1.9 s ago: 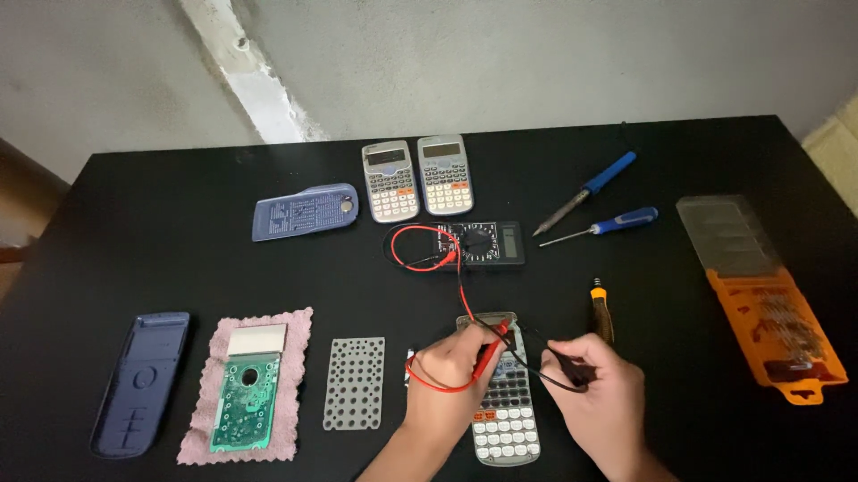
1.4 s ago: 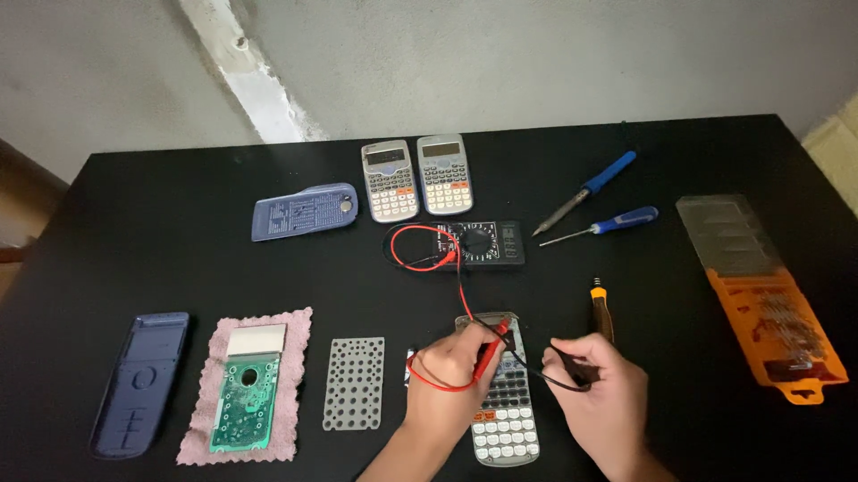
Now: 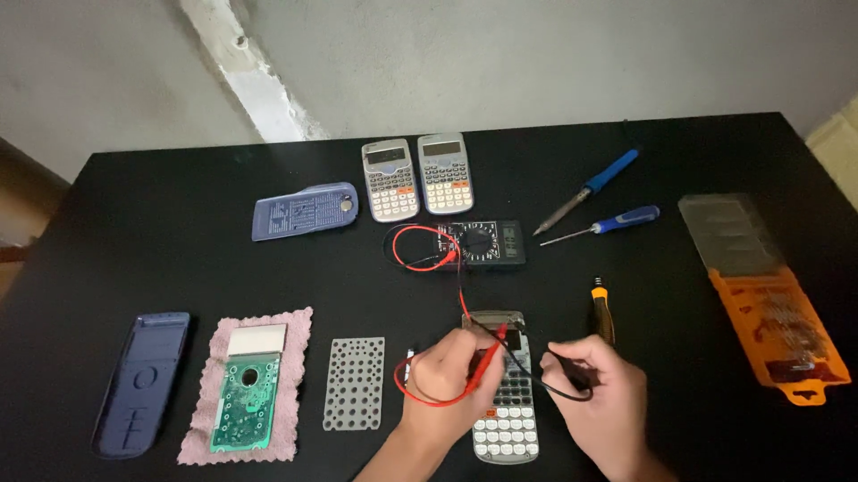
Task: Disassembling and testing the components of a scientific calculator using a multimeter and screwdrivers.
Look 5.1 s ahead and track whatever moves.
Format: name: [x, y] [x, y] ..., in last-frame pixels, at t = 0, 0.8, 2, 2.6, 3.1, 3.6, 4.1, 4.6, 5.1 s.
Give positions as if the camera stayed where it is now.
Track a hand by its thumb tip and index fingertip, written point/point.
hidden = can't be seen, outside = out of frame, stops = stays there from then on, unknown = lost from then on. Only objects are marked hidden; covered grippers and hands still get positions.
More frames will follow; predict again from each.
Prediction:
red multimeter probe: [485, 359] [484, 356] [460, 360] [452, 356] [450, 356] [453, 358] stops
black multimeter probe: [568, 367] [568, 366] [558, 360] [528, 352] [530, 351] [531, 352] [530, 352] [519, 351] [518, 351]
left hand: [495, 354]/[488, 352] [492, 354]/[488, 349] [469, 356]/[463, 351] [460, 350]/[452, 344] [458, 349]/[452, 348] [462, 353]/[457, 351] stops
right hand: [547, 368]/[554, 355] [546, 365]/[554, 356] [539, 371]/[544, 340] [525, 376]/[520, 345] [526, 364]/[524, 340] [528, 369]/[523, 342] [525, 366]/[521, 341] [522, 370]/[515, 341] [521, 367]/[514, 342]

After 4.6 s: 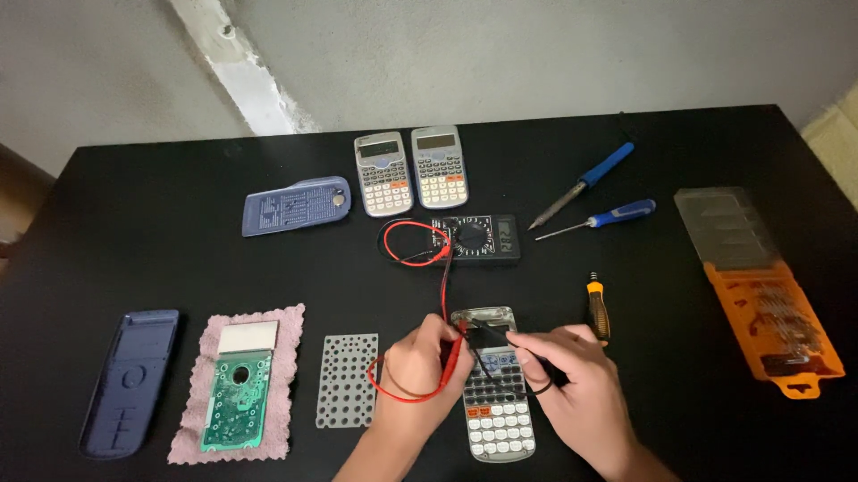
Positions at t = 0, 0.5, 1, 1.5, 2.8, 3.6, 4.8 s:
red multimeter probe: [453, 355] [453, 357] [452, 357] [454, 354] [476, 355] [473, 354] [473, 347]
black multimeter probe: [517, 345] [517, 346] [517, 346] [517, 345] [558, 350] [563, 348] [568, 349]
left hand: [463, 351]/[451, 346] [461, 350]/[449, 343] [461, 350]/[450, 345] [462, 353]/[450, 344] [485, 352]/[477, 341] stops
right hand: [520, 364]/[513, 336] [519, 362]/[512, 336] [521, 363]/[514, 337] [522, 364]/[514, 337] [539, 355]/[541, 333] [542, 348]/[545, 331] [547, 354]/[550, 331]

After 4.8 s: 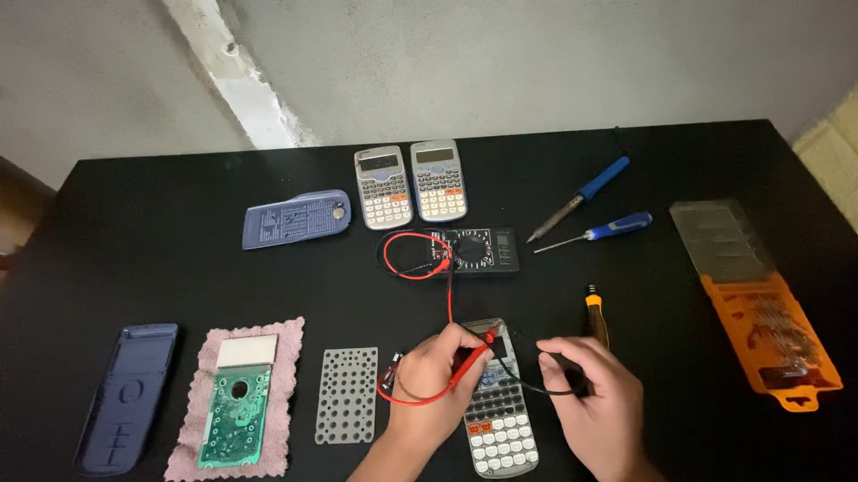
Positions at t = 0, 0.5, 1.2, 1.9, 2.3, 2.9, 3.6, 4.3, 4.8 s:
red multimeter probe: [471, 360] [453, 369] [410, 314] [431, 377] [487, 347] [513, 372] [503, 364] [503, 365] [489, 344]
black multimeter probe: [563, 361] [570, 358] [594, 341] [591, 339] [603, 339] [607, 338] [616, 368] [601, 382] [582, 367]
left hand: [484, 358]/[475, 354] [486, 369]/[476, 369] [426, 330]/[436, 336] [460, 384]/[465, 375] [500, 365]/[502, 367] [527, 375]/[530, 371] [525, 373]/[513, 374] [520, 373]/[504, 377] [517, 366]/[502, 337]
right hand: [543, 367]/[545, 344] [553, 363]/[555, 341] [595, 306]/[584, 279] [588, 334]/[590, 330] [593, 344]/[590, 325] [595, 334]/[588, 320] [582, 357]/[596, 364] [560, 364]/[581, 382] [583, 351]/[592, 355]

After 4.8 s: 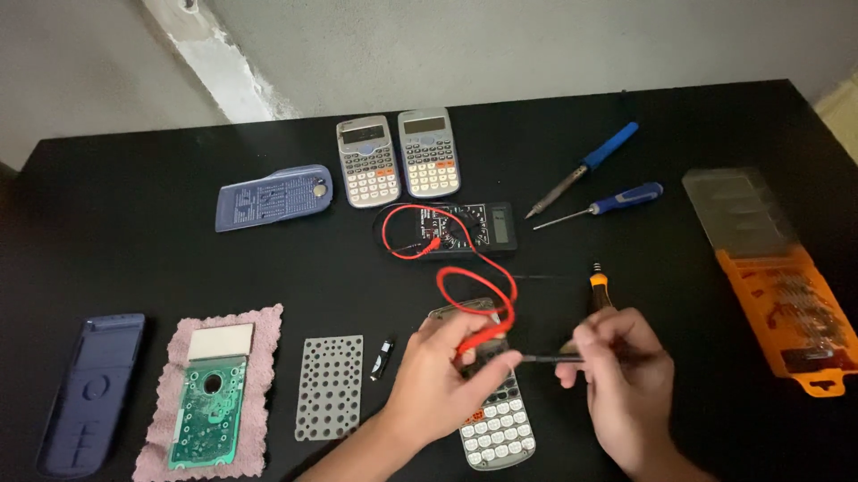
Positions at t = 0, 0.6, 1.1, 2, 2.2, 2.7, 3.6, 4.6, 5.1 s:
red multimeter probe: [481, 336] [469, 318] [483, 329] [458, 311] [453, 298] [459, 311] stops
black multimeter probe: [583, 359] [605, 322] [620, 310] [615, 272] [599, 282] [570, 300] stops
calculator front housing with keys: [485, 387] [488, 385] [508, 381] stops
left hand: [511, 360]/[495, 328] [467, 345]/[477, 335] [489, 358]/[493, 346] [475, 330]/[474, 338] [479, 310]/[481, 302] [481, 320]/[482, 306] stops
right hand: [585, 341]/[594, 346] [592, 321]/[599, 318] [610, 309]/[613, 300] [619, 263]/[602, 260] [589, 288]/[587, 272] [560, 302]/[553, 291] [562, 309]/[558, 296] stops

